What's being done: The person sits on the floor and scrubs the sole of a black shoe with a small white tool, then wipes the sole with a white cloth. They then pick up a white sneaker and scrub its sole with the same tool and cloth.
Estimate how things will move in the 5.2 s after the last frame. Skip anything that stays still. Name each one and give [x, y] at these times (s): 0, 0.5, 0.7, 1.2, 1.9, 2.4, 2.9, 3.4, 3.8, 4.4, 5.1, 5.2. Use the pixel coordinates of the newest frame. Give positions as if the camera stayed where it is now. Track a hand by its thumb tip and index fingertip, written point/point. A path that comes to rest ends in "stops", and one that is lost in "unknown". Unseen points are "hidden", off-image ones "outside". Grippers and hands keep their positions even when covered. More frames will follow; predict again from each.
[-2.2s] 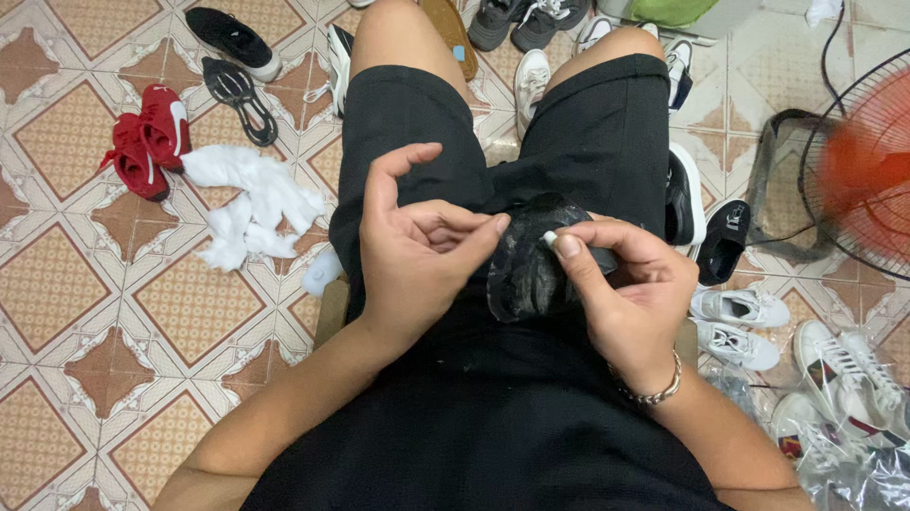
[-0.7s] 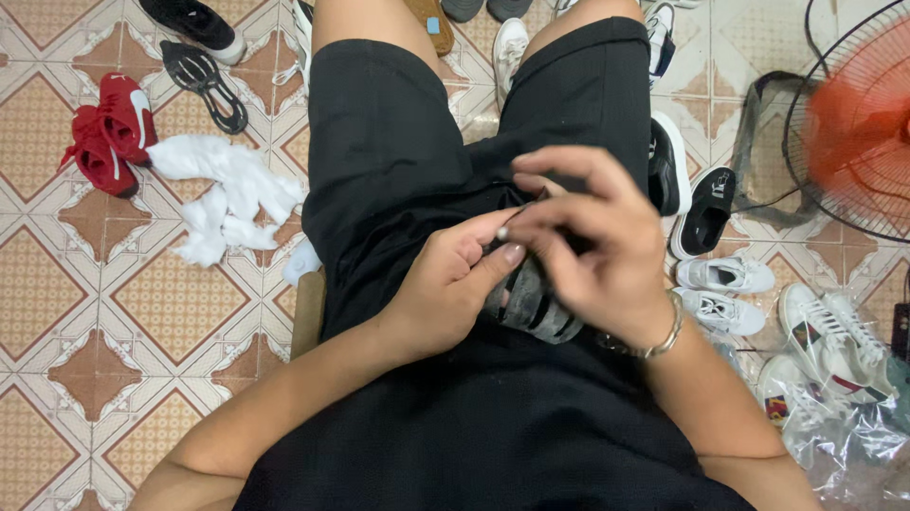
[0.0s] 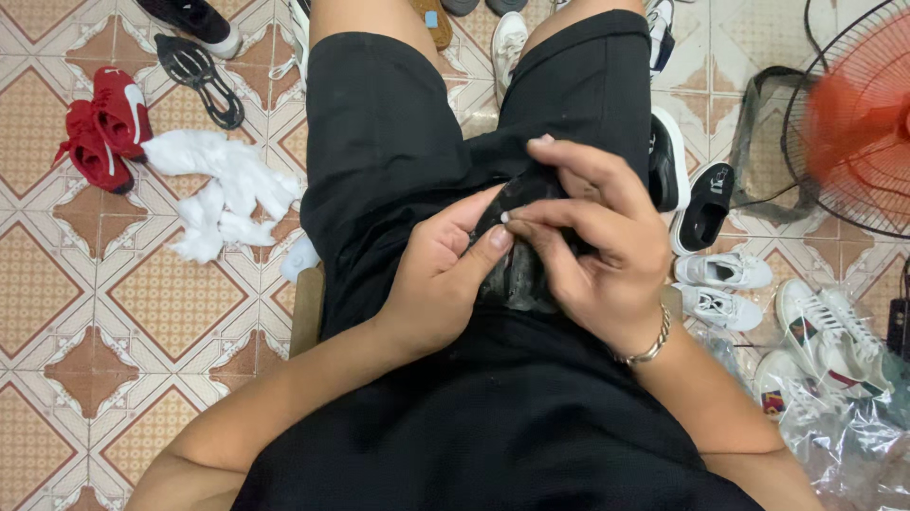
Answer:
black rubber shoe sole with cut-out slots: [518, 255] [517, 254] [527, 253] [521, 263] [540, 244] [525, 252] [499, 252] [481, 245] [476, 269] [477, 264] [489, 244] [487, 241]
small white cotton wad: [505, 217] [508, 209] [519, 195] [501, 231] [546, 197] [532, 206] [543, 179] hidden hidden hidden [497, 204] [496, 201]
left hand: [509, 230]/[536, 189] [506, 235]/[531, 188] [515, 277]/[540, 186] [520, 289]/[548, 195] [509, 248]/[482, 170] [461, 196]/[465, 170] [460, 189]/[441, 117] [446, 199]/[430, 131] [463, 213]/[449, 115] [457, 231]/[454, 133] [468, 252]/[484, 198] [471, 255]/[490, 194]
right hand: [530, 224]/[527, 216] [535, 209]/[530, 202] [534, 190]/[533, 180] [518, 223]/[514, 217] [558, 199]/[559, 190] [548, 207]/[548, 197] [558, 185]/[552, 181] [513, 215]/[501, 215] [498, 237]/[498, 229] [502, 231]/[503, 225] [506, 207]/[515, 193] [507, 198]/[513, 189]

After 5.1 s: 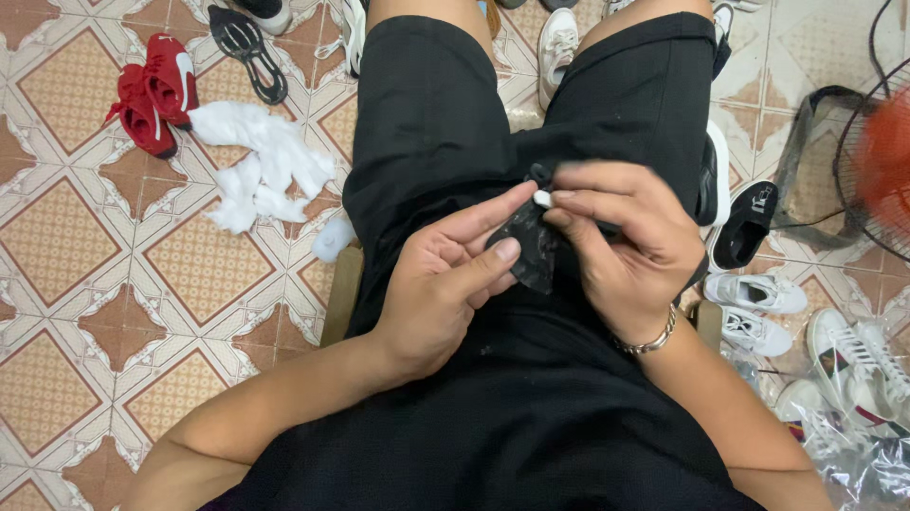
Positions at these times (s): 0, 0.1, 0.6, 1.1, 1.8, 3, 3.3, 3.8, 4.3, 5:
black rubber shoe sole with cut-out slots: [529, 238] [529, 236] [540, 253] [530, 249] [522, 241] [525, 230] [522, 227] [523, 214] [521, 215] [509, 200]
small white cotton wad: [543, 199] [541, 195] [533, 228] [518, 244] [514, 236] [583, 213] hidden hidden hidden [566, 243]
left hand: [509, 246]/[527, 192] [512, 248]/[534, 187] [521, 262]/[541, 198] [523, 262]/[540, 196] [513, 253]/[526, 189] [509, 248]/[507, 164] [512, 248]/[515, 164] [512, 245]/[521, 171] [506, 245]/[510, 165] [511, 251]/[523, 177]
right hand: [551, 202]/[564, 189] [553, 193]/[562, 185] [558, 208]/[557, 209] [538, 232]/[545, 230] [530, 225]/[539, 218] [544, 221]/[543, 206] [537, 219]/[544, 202] [532, 217]/[540, 205] [530, 226]/[537, 204] [527, 222]/[531, 211]

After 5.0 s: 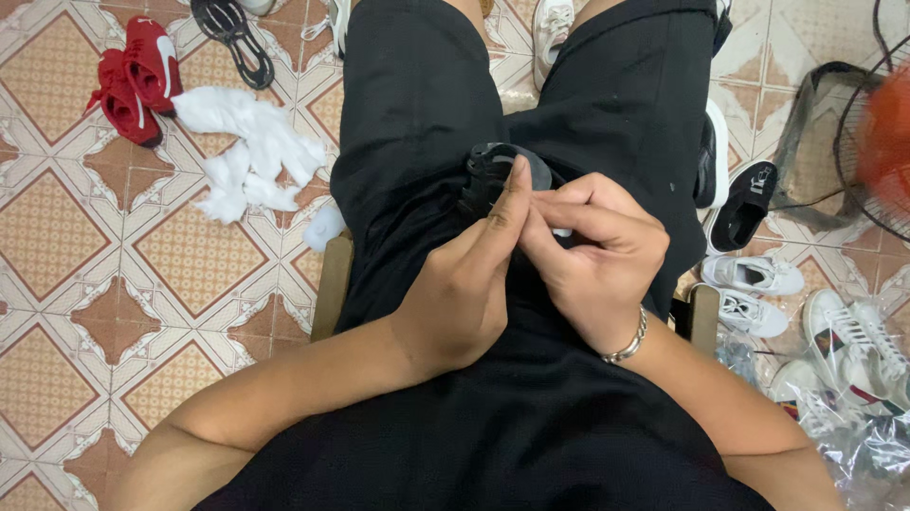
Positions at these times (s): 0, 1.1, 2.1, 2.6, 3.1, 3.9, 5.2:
black rubber shoe sole with cut-out slots: [503, 187] [515, 203] [507, 208] [508, 196] [480, 225] [417, 134] [435, 143]
small white cotton wad: [562, 231] [563, 225] [557, 213] [560, 220] [609, 147] hidden hidden
left hand: [506, 240]/[517, 162] [501, 229]/[500, 149] [486, 226]/[489, 158] [498, 234]/[505, 174] [404, 199]/[405, 142] [334, 153]/[350, 129] [444, 161]/[436, 116]
right hand: [521, 210]/[526, 198] [529, 196]/[537, 196] [520, 197]/[524, 185] [523, 195]/[530, 188] [586, 133]/[582, 119] [524, 148]/[516, 149] [438, 150]/[441, 145]

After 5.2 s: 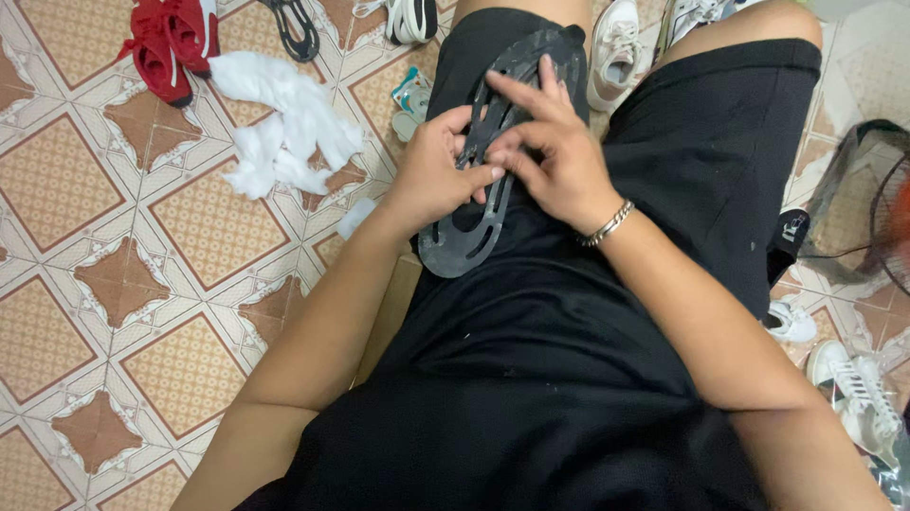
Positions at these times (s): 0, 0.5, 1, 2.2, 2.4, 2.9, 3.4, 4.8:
small white cotton wad: hidden hidden [577, 149] [545, 152] hidden hidden hidden hidden
left hand: [502, 170]/[500, 121] [499, 183]/[510, 131] [513, 188]/[514, 130] [501, 186]/[517, 149] [499, 183]/[515, 155] [497, 179]/[514, 154] [499, 182]/[515, 144] [494, 177]/[505, 166]
right hand: [502, 159]/[508, 155] [570, 98]/[566, 90] [526, 168]/[526, 140] [509, 168]/[508, 159] [502, 162]/[504, 162] [514, 160]/[510, 144] [506, 158]/[507, 153] [508, 161]/[509, 155]

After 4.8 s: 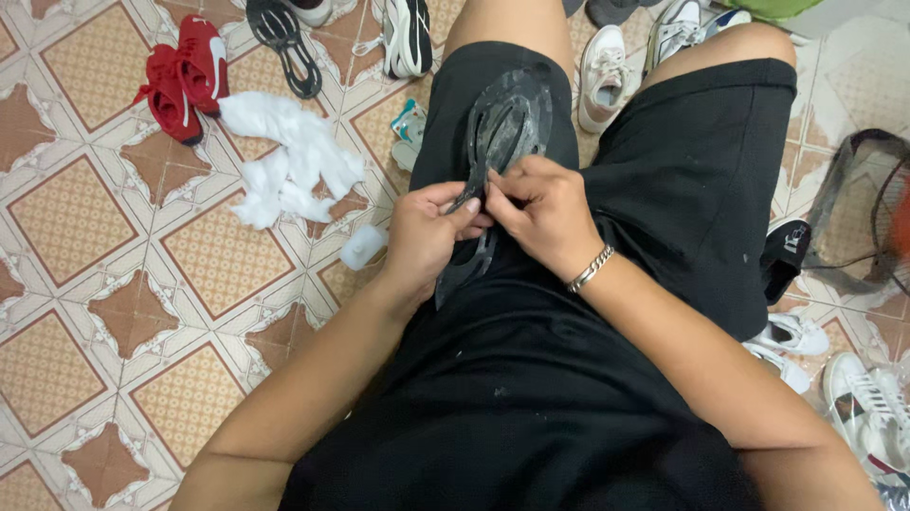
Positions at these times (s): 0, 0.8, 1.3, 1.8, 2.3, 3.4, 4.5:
right hand: [488, 186]/[489, 180] [498, 198]/[495, 177] [489, 195]/[488, 189] [485, 188]/[487, 185] [503, 176]/[497, 168] [489, 197]/[500, 192] [508, 177]/[511, 173]

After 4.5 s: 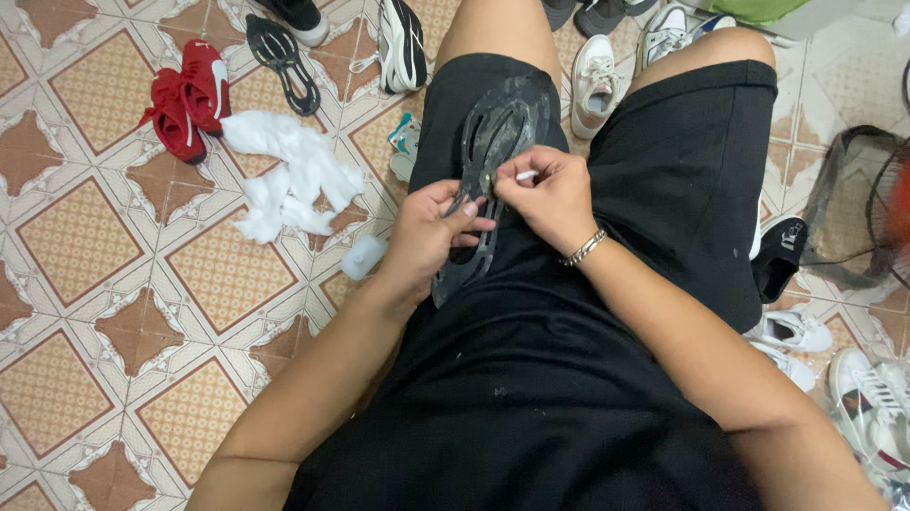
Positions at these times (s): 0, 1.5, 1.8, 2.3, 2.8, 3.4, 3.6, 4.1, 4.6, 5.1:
small white cotton wad: [526, 176] [497, 160] [499, 164] [503, 161] [506, 162] [509, 164] [500, 170] [479, 186] [506, 147] [474, 168]
left hand: [477, 203]/[484, 193] [476, 211]/[488, 170] [476, 215]/[485, 171] [481, 230]/[486, 167] [459, 269]/[486, 157] [446, 255]/[477, 157] [444, 251]/[478, 155] [450, 255]/[492, 150] [466, 252]/[447, 183] [434, 219]/[423, 178]
right hand: [499, 180]/[502, 177] [485, 159]/[483, 163] [489, 166]/[487, 165] [486, 164]/[489, 163] [473, 209]/[471, 212] [493, 165]/[494, 166] [480, 183]/[477, 187] [471, 192]/[474, 186] [487, 145]/[490, 143] [481, 170]/[486, 161]

